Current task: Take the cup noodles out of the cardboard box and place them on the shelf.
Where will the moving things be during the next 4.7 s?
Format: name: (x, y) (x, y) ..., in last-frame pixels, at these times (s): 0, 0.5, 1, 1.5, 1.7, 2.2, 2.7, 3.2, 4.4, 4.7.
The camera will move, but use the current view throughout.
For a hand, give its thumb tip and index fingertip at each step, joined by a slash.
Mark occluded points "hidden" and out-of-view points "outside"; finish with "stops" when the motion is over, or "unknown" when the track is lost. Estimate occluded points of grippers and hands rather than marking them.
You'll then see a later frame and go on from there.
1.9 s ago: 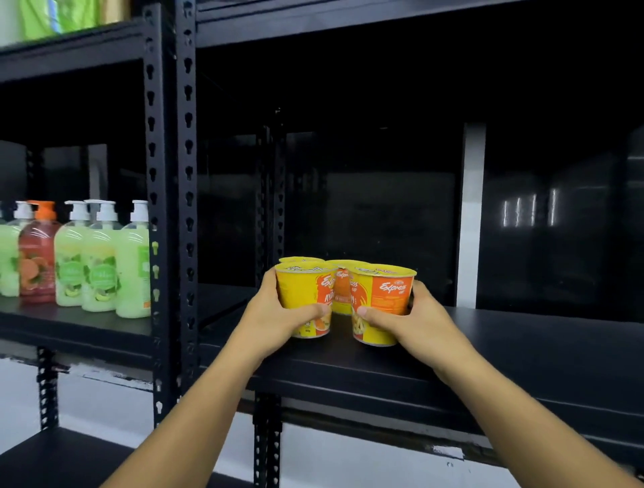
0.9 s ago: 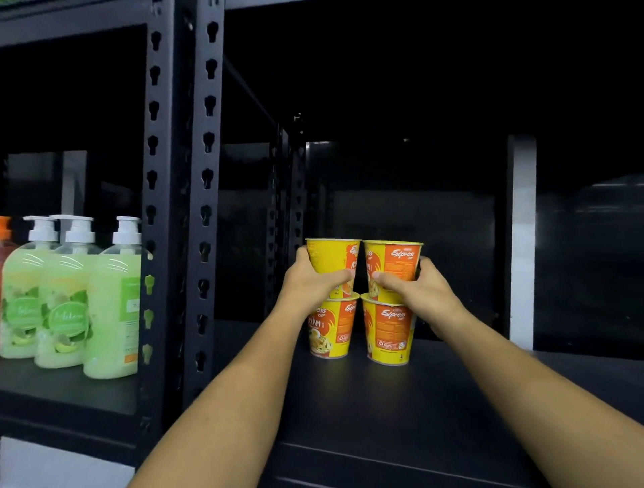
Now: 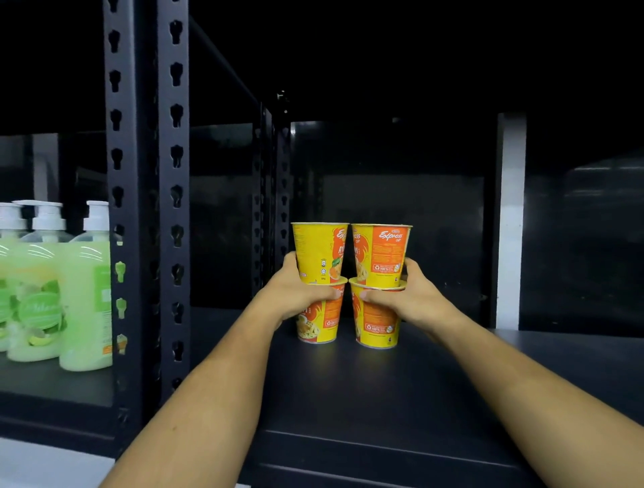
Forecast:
left hand: (341, 293)/(310, 258) (340, 294)/(311, 259) (342, 296)/(297, 273) (345, 361)/(317, 338) (378, 381)/(348, 373) outside/(498, 463) unknown
right hand: (359, 295)/(388, 258) (360, 295)/(389, 261) (360, 305)/(411, 271) (394, 368)/(411, 346) (441, 413)/(430, 375) outside/(515, 468) unknown

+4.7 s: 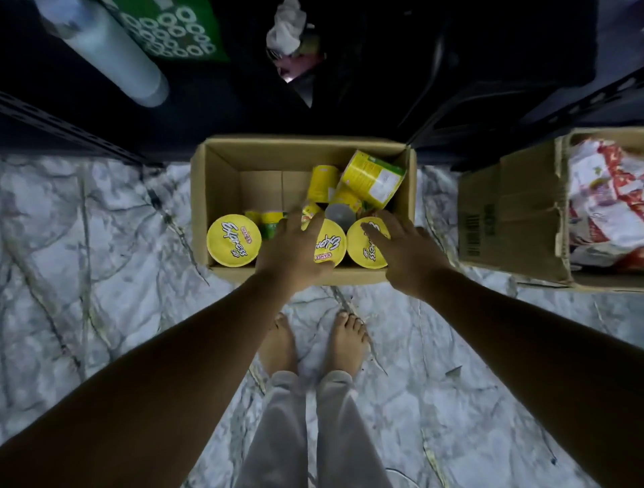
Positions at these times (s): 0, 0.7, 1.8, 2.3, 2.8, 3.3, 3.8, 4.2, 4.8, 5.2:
yellow and green noodle cup: (323, 242) (320, 234) (288, 244) (286, 259) (262, 278) hidden hidden hidden hidden hidden
yellow and green noodle cup: (369, 242) (365, 242) (334, 253) (335, 261) (351, 286) hidden hidden hidden hidden hidden
left hand: (332, 265)/(321, 210) (340, 256)/(323, 212) (297, 280)/(296, 216) (298, 292)/(292, 231) (293, 323)/(276, 231) unknown
right hand: (397, 272)/(368, 224) (375, 272)/(354, 215) (320, 289)/(331, 220) (323, 294)/(330, 227) (323, 329)/(346, 231) unknown

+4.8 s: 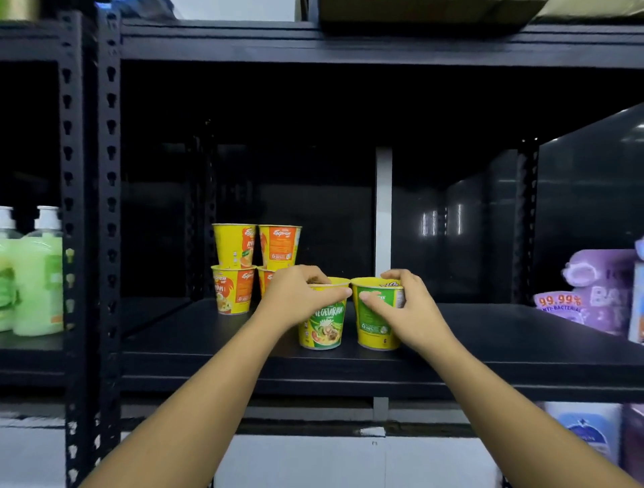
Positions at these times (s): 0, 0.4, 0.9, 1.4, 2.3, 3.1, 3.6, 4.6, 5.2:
yellow and green noodle cup: (324, 314) (322, 311) (335, 301) (339, 292) stops
yellow and green noodle cup: (379, 313) (379, 312) (391, 303) (387, 292) stops
left hand: (350, 291)/(332, 291) (340, 319)/(297, 266) (347, 313)/(328, 292) (357, 300)/(318, 281) (345, 305)/(325, 286) (345, 304)/(324, 287) (345, 302)/(328, 303) (367, 360)/(347, 360) outside
right hand: (363, 297)/(379, 277) (369, 325)/(408, 267) (380, 317)/(397, 295) (375, 306)/(393, 286) (379, 312)/(389, 294) (377, 312)/(390, 300) (378, 313)/(387, 313) (387, 350)/(391, 354) outside

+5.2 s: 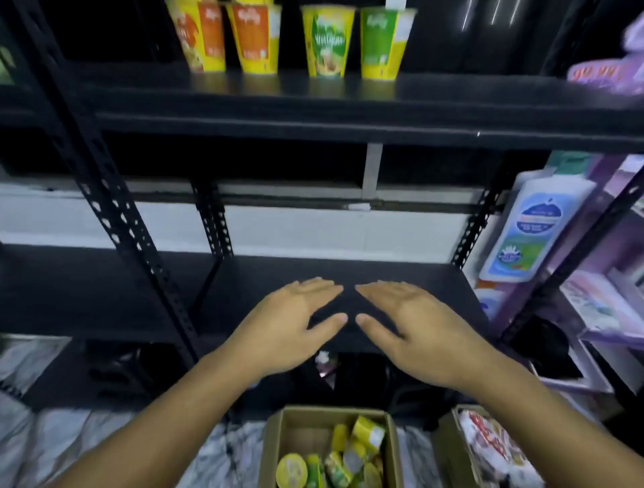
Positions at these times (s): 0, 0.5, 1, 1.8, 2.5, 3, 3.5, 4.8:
yellow and green noodle cup: (292, 471) (292, 471) (292, 471) (292, 471) (292, 471) (332, 471) (325, 481) outside
yellow and green noodle cup: (368, 477) (368, 477) (368, 477) (368, 477) (361, 484) (363, 475) (353, 485) outside
left hand: (345, 315)/(344, 278) outside/(325, 471) outside (332, 486)/(323, 465) outside/(327, 458) (319, 475)/(316, 467) (319, 470)/(317, 476) outside/(334, 475)
right hand: (357, 315)/(353, 279) outside/(365, 476) outside (365, 486)/(374, 477) outside/(369, 468) outside/(371, 457) outside/(348, 467) outside/(353, 470)

